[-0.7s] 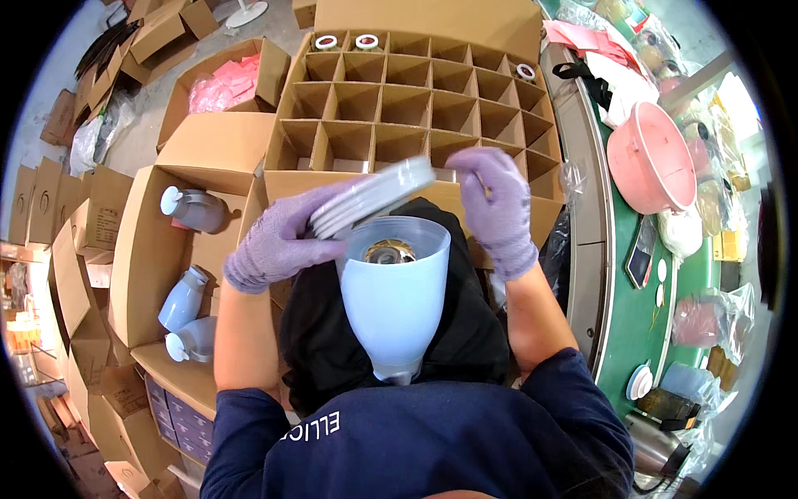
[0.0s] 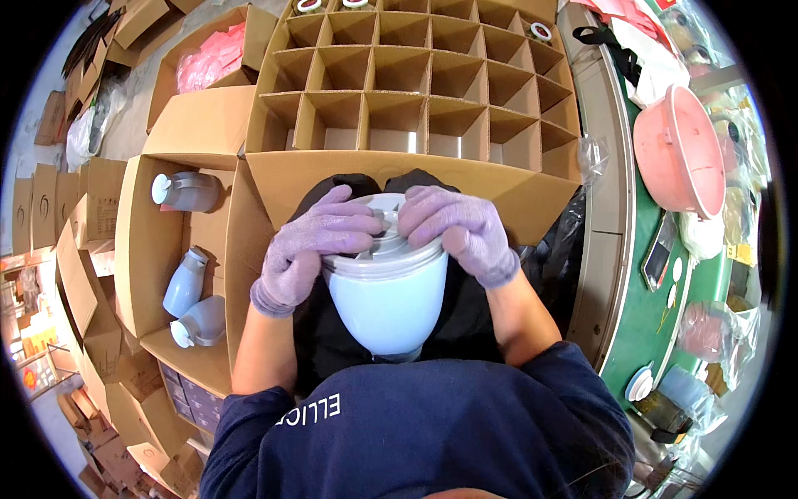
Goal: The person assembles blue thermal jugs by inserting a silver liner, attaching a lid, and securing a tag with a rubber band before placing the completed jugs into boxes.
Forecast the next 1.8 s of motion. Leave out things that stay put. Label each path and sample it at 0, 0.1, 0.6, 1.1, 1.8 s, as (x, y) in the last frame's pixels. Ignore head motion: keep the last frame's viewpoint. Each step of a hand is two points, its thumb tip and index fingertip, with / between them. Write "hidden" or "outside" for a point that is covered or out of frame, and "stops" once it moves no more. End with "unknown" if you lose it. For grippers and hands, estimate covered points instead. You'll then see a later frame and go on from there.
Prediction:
blue thermal jug body: (388, 306) (388, 310) (406, 315) (398, 309) (387, 309)
left hand: (327, 255)/(366, 245) (329, 248)/(370, 234) (401, 278)/(390, 239) (322, 194)/(340, 163) (349, 220)/(360, 179)
right hand: (443, 254)/(413, 242) (420, 289)/(403, 259) (455, 223)/(428, 240) (433, 333)/(406, 221) (417, 381)/(376, 252)

